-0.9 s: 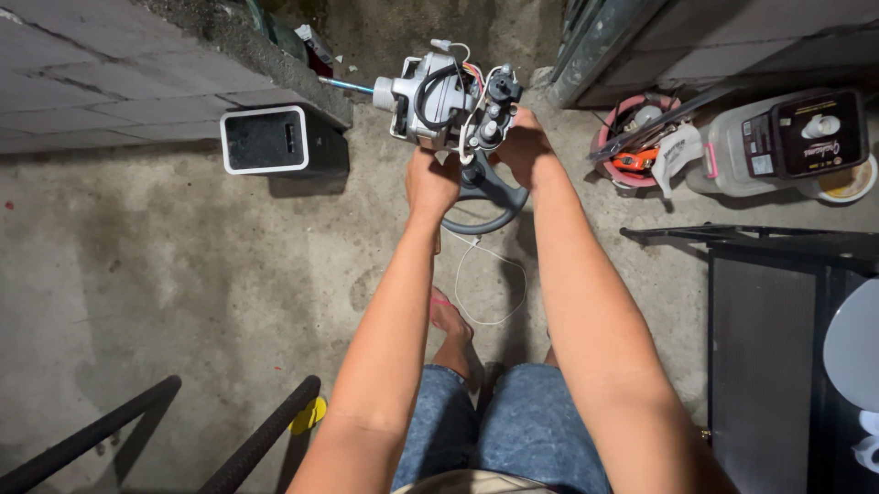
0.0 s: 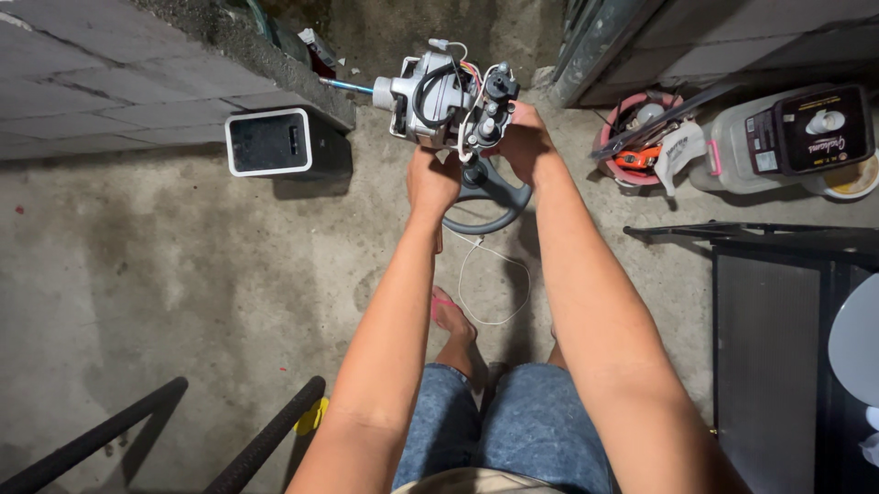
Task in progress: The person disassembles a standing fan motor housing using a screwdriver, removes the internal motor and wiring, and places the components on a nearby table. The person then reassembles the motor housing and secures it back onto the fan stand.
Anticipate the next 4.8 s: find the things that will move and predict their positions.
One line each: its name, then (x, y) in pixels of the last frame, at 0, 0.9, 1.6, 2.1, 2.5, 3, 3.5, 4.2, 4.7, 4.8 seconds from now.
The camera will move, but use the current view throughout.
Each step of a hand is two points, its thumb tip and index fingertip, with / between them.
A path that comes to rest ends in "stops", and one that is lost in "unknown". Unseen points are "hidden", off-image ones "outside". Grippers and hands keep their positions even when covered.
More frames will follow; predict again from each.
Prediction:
orange-handled screwdriver: (439, 240) (440, 242) (440, 241) (441, 242) (440, 241) (441, 242) (441, 244) (440, 243) (447, 254) (449, 259)
small white plastic knob: hidden hidden hidden hidden hidden hidden hidden hidden (522, 135) (551, 138)
left hand: (455, 153)/(445, 140) (456, 153)/(445, 141) (459, 154)/(447, 143) (459, 153)/(447, 143) (459, 153)/(447, 144) (459, 157)/(447, 145) (460, 157)/(447, 149) (459, 158)/(448, 148) (464, 170)/(440, 146) (461, 178)/(437, 148)
right hand: (477, 125)/(474, 114) (487, 118)/(478, 115) (486, 115)/(481, 118) (481, 117)/(478, 118) (486, 119)/(480, 122) (483, 125)/(480, 126) (486, 127)/(482, 124) (496, 125)/(491, 105) (534, 132)/(524, 118) (553, 131)/(545, 120)

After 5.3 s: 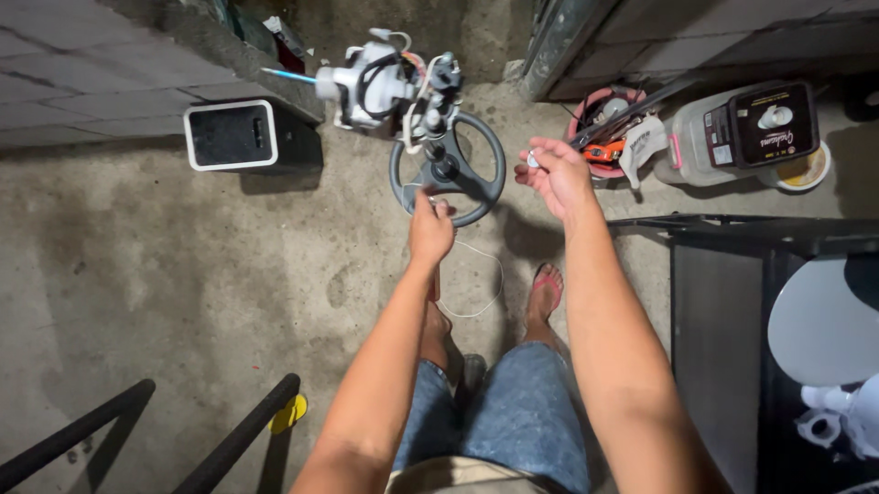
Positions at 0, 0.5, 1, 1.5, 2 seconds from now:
orange-handled screwdriver: (434, 283) (472, 256) (455, 233) (459, 221) (466, 229)
left hand: (440, 203)/(433, 187) (481, 184)/(482, 186) (460, 176)/(464, 181) (465, 171)/(465, 174) (471, 182)/(472, 185)
right hand: (537, 151)/(532, 140) (516, 155)/(515, 158) (493, 153)/(489, 154) (482, 170)/(485, 166) (481, 166)/(484, 168)

